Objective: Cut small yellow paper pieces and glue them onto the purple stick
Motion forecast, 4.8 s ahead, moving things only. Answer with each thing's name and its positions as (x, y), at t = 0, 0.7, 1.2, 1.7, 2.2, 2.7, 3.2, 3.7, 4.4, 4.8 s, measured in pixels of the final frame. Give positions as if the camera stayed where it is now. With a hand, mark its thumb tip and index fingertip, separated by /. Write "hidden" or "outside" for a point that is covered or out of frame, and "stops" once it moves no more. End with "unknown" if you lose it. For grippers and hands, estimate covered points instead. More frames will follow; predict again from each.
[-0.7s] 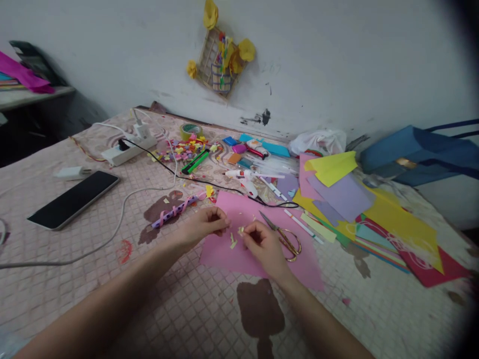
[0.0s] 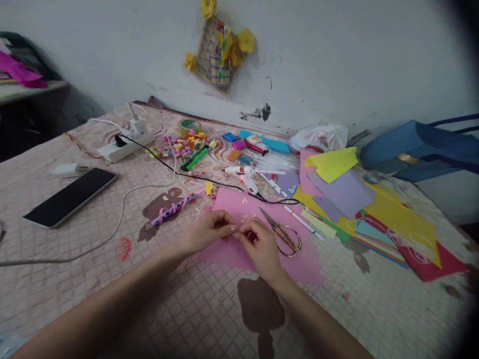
small yellow paper piece: (235, 231) (226, 230) (220, 229) (220, 230) (219, 232) (219, 229) (223, 228) (226, 226) (237, 228) (236, 222)
left hand: (240, 230)/(236, 230) (235, 231)/(232, 228) (226, 207)/(218, 219) (235, 230)/(233, 229) (231, 222)/(230, 225) (221, 216)/(220, 217) (219, 231)/(218, 230) (229, 224)/(226, 220) (240, 231)/(237, 228) (237, 225)/(232, 225)
right hand: (237, 232)/(240, 237) (251, 225)/(249, 227) (269, 293)/(269, 289) (257, 244)/(259, 245) (271, 288)/(271, 290) (251, 241)/(252, 241) (278, 296)/(275, 288) (264, 273)/(265, 277) (241, 232)/(240, 235) (279, 230)/(285, 230)

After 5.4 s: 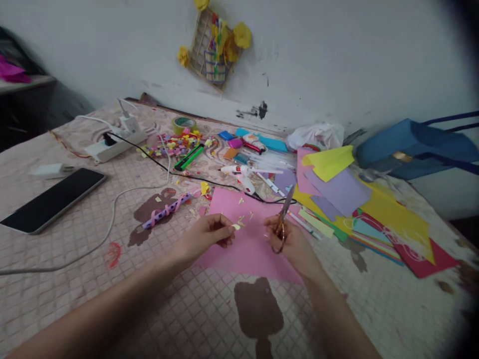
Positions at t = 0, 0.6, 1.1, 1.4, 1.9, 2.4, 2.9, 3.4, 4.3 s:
gold-handled scissors: (282, 220) (259, 228) (247, 246) (245, 246) (245, 246) (245, 247) (246, 247) (246, 247) (252, 248)
small yellow paper piece: (237, 227) (241, 237) (232, 218) stops
left hand: (237, 230)/(232, 232) (242, 236)/(237, 240) (233, 219)/(230, 224) (231, 218)/(227, 224) (230, 218)/(228, 224) (231, 219)/(228, 224) (231, 218)/(228, 224) (230, 218)/(228, 223) (233, 221)/(228, 225)
right hand: (265, 232)/(264, 227) (245, 235)/(248, 242) (243, 246)/(242, 264) (240, 249)/(242, 267) (239, 249)/(244, 266) (239, 249)/(244, 266) (240, 249)/(244, 266) (240, 250)/(246, 266) (246, 252)/(252, 268)

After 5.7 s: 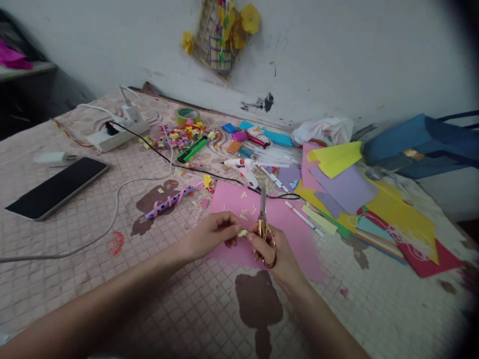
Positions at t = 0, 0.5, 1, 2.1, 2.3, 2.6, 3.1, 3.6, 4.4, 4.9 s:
gold-handled scissors: (263, 225) (265, 224) (264, 223) (262, 224) (262, 223) (257, 225) (262, 225) (259, 228) (246, 238) (247, 238)
small yellow paper piece: (242, 232) (244, 231) (244, 234) (245, 240) (249, 237) (248, 239) (243, 235) (240, 220) (234, 210) (233, 210)
left hand: (245, 228)/(240, 234) (244, 224)/(239, 233) (245, 230)/(242, 242) (247, 236)/(242, 241) (247, 239)/(247, 235) (247, 239)/(246, 238) (245, 237)/(241, 234) (240, 220)/(235, 224) (233, 211)/(228, 217) (233, 211)/(228, 216)
right hand: (247, 234)/(248, 239) (249, 233)/(251, 240) (250, 232)/(251, 240) (248, 232)/(250, 242) (251, 230)/(257, 241) (248, 231)/(252, 243) (247, 234)/(247, 239) (255, 229)/(247, 245) (240, 241)/(242, 257) (241, 242)/(244, 257)

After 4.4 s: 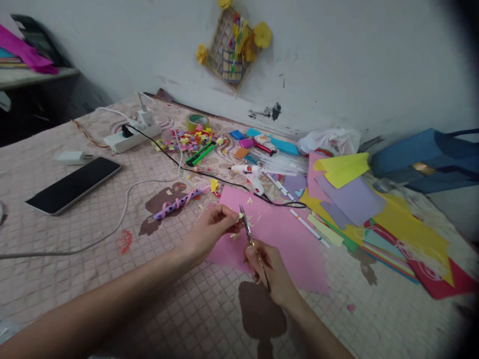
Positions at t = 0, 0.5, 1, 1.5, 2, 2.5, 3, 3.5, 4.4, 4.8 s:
right hand: (246, 246)/(247, 263) (246, 247)/(249, 263) (245, 249)/(249, 263) (245, 249)/(250, 263) (245, 249)/(252, 264) (247, 251)/(256, 266) (252, 252)/(256, 269) (254, 253)/(261, 270) (254, 254)/(260, 271) (248, 250)/(253, 267)

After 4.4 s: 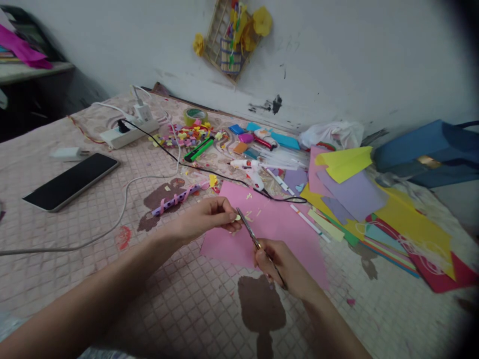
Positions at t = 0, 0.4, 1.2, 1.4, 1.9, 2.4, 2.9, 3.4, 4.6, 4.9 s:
gold-handled scissors: (259, 245) (253, 241) (252, 241) (252, 240) (252, 241) (251, 240) (257, 235) (281, 214) stops
left hand: (239, 217)/(233, 219) (242, 211)/(236, 216) (240, 211)/(235, 217) (240, 211)/(235, 217) (240, 211)/(235, 217) (239, 210)/(235, 217) (237, 208)/(233, 214) (237, 214)/(234, 217) (244, 226)/(242, 222) (244, 228)/(242, 222)
right hand: (253, 250)/(260, 266) (247, 245)/(252, 263) (245, 243)/(251, 261) (245, 243)/(251, 261) (244, 243)/(250, 260) (243, 244)/(251, 261) (251, 238)/(256, 254) (284, 222)/(283, 217) (248, 229)/(247, 233) (249, 230)/(246, 233)

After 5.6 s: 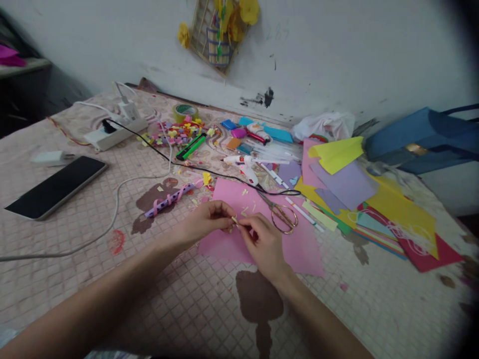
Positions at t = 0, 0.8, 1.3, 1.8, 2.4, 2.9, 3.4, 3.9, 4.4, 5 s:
small yellow paper piece: (235, 220) (235, 221) (229, 229) (234, 225) (237, 224) (237, 221) stops
left hand: (236, 224)/(235, 218) (235, 221)/(235, 218) (219, 212)/(219, 225) (222, 235)/(228, 234) (227, 234)/(234, 239) (232, 221)/(230, 224) (233, 222)/(234, 224) stops

